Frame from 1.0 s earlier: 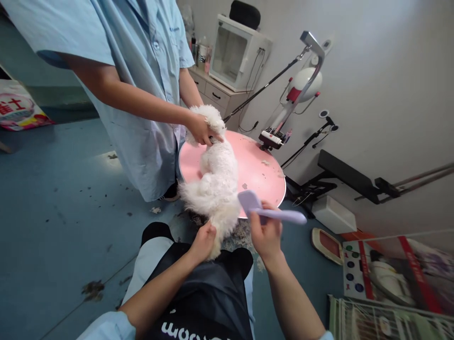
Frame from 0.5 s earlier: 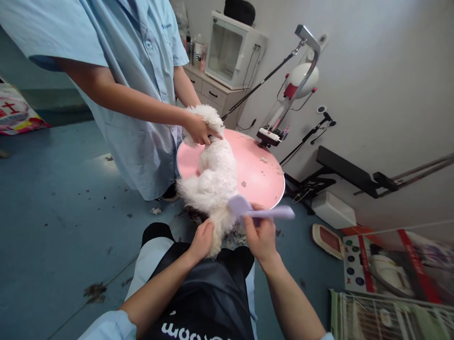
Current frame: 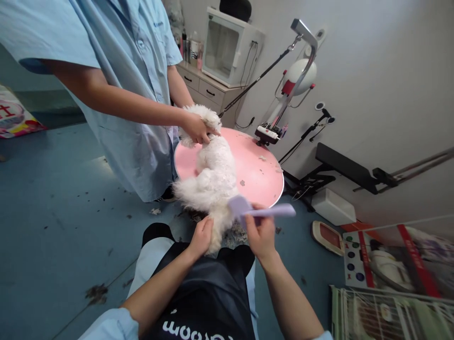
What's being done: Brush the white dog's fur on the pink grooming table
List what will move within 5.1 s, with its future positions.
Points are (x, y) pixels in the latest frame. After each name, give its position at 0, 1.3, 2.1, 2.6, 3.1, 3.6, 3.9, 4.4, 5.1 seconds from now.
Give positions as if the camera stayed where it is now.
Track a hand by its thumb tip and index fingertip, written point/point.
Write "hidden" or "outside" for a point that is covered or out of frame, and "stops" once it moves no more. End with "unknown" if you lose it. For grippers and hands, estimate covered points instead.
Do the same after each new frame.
lavender slicker brush: (255, 211) (248, 213) (262, 211) (242, 208) (234, 212) (229, 213) (226, 211) (225, 216) (258, 206)
left hand: (214, 218)/(218, 225) (217, 215)/(215, 225) (215, 220)/(214, 226) (214, 218)/(212, 227) (213, 216)/(214, 224) (220, 227)/(217, 226) (221, 229)/(219, 227) (219, 229)/(218, 222) (215, 233)/(214, 220)
right hand: (247, 217)/(252, 210) (240, 219)/(245, 209) (249, 214)/(256, 208) (240, 213)/(244, 204) (238, 210)/(239, 201) (236, 204)/(238, 196) (229, 208)/(230, 200) (230, 209)/(233, 201) (239, 206)/(244, 200)

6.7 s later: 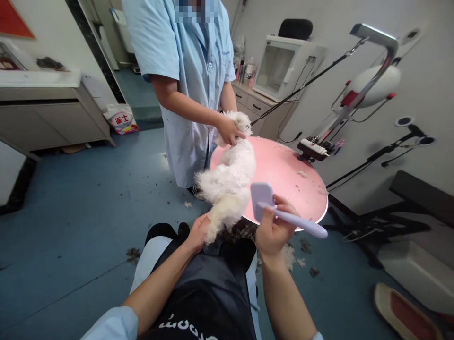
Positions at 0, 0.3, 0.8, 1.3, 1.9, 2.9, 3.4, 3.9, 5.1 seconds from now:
lavender slicker brush: (280, 212) (267, 212) (257, 198) (247, 185) (246, 202) (264, 208) (227, 255) (217, 260) (255, 208)
left hand: (214, 214)/(220, 216) (218, 219)/(222, 214) (229, 235)/(237, 228) (235, 243)/(245, 236) (234, 243)/(245, 237) (224, 239)/(230, 236) (224, 236)/(224, 232) (230, 202)/(232, 205) (226, 228)/(230, 223)
right hand: (259, 207)/(265, 204) (255, 206)/(258, 202) (247, 198)/(248, 191) (238, 194)/(241, 194) (245, 204)/(246, 199) (254, 203)/(257, 199) (228, 244)/(225, 234) (220, 252)/(219, 243) (248, 204)/(254, 197)

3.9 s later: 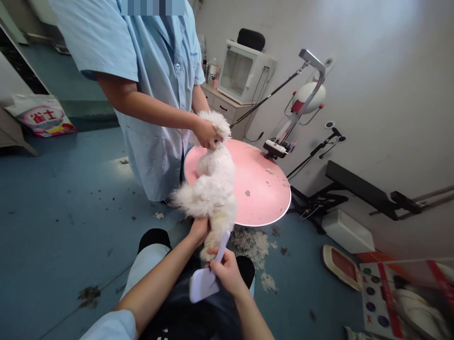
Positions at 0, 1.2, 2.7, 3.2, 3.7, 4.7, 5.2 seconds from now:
lavender slicker brush: (209, 273) (245, 214) (266, 224) (257, 212) (229, 244) (203, 280) (276, 209)
small white dog: (216, 179) (212, 180) hidden hidden (219, 166) (214, 163) (214, 163)
left hand: (214, 209)/(216, 211) (215, 238)/(218, 231) unknown
right hand: (211, 263)/(209, 253) (238, 211)/(242, 204) (251, 223)/(258, 220) (255, 215)/(259, 212) (234, 226)/(235, 226) (206, 292)/(206, 276) (257, 206)/(261, 199)

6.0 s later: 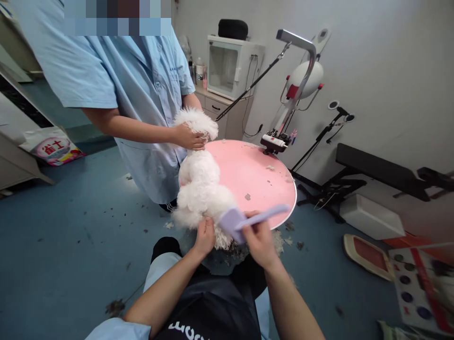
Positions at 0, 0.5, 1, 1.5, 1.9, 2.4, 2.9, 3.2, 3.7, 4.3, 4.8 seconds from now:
lavender slicker brush: (248, 222) (273, 225) (275, 221) (266, 221) (233, 237) (241, 237) (237, 234) (247, 224) (240, 227) (249, 217) (267, 231)
left hand: (213, 215)/(220, 226) (210, 213)/(211, 228) unknown
right hand: (246, 218)/(249, 211) (251, 222)/(255, 216) (252, 219)/(257, 213) (244, 223)/(249, 216) (242, 233)/(246, 227) (250, 230)/(253, 225) (244, 228)/(246, 222) (248, 227)/(252, 222) (245, 225)/(248, 220) (249, 221)/(251, 218) (271, 225)/(268, 224)

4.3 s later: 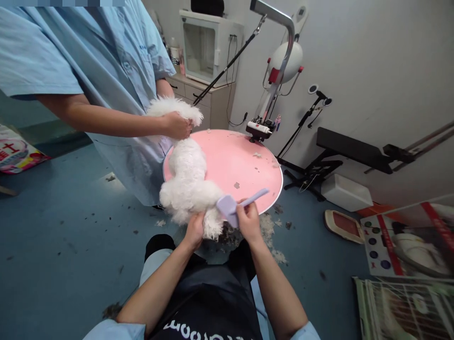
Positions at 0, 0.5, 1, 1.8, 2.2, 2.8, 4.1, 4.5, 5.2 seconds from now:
lavender slicker brush: (239, 206) (257, 218) (245, 224) (225, 236) (215, 233) (225, 238) (235, 171) (243, 152) (226, 232)
small white dog: (189, 167) (189, 165) (189, 154) (189, 154) (189, 154) (194, 154) (197, 157) (202, 158) (202, 160)
clump of white fur: hidden hidden (238, 237) (207, 241) (188, 239) hidden hidden hidden hidden
left hand: (207, 210)/(213, 212) (215, 203)/(218, 200) (232, 239)/(233, 243) (210, 246)/(210, 235) (187, 233)/(187, 233) (210, 177)/(209, 175) (215, 194)/(208, 183) (205, 192)/(210, 189) (213, 191)/(216, 190)
right hand: (239, 210)/(241, 207) (260, 211)/(258, 211) unknown

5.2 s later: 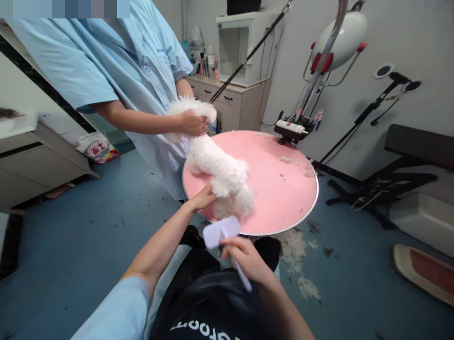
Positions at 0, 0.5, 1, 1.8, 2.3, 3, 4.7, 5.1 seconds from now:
lavender slicker brush: (227, 246) (223, 258) (264, 238) (263, 213) (254, 220) (222, 243) (213, 261) (218, 261)
small white dog: (214, 162) (213, 164) (209, 168) (209, 166) (208, 160) (202, 158) (225, 174) (224, 175)
left hand: (221, 196)/(225, 195) (222, 199)/(224, 193) (216, 211)/(214, 194) (211, 216)/(212, 196) (204, 198)/(202, 185) (211, 191)/(213, 200) unknown
right hand: (231, 247)/(220, 242) (220, 257)/(213, 244) (252, 233)/(253, 231) (245, 212)/(250, 208) (247, 218)/(252, 214) (223, 225)/(221, 233) (216, 257)/(217, 260) (222, 263)/(223, 264)

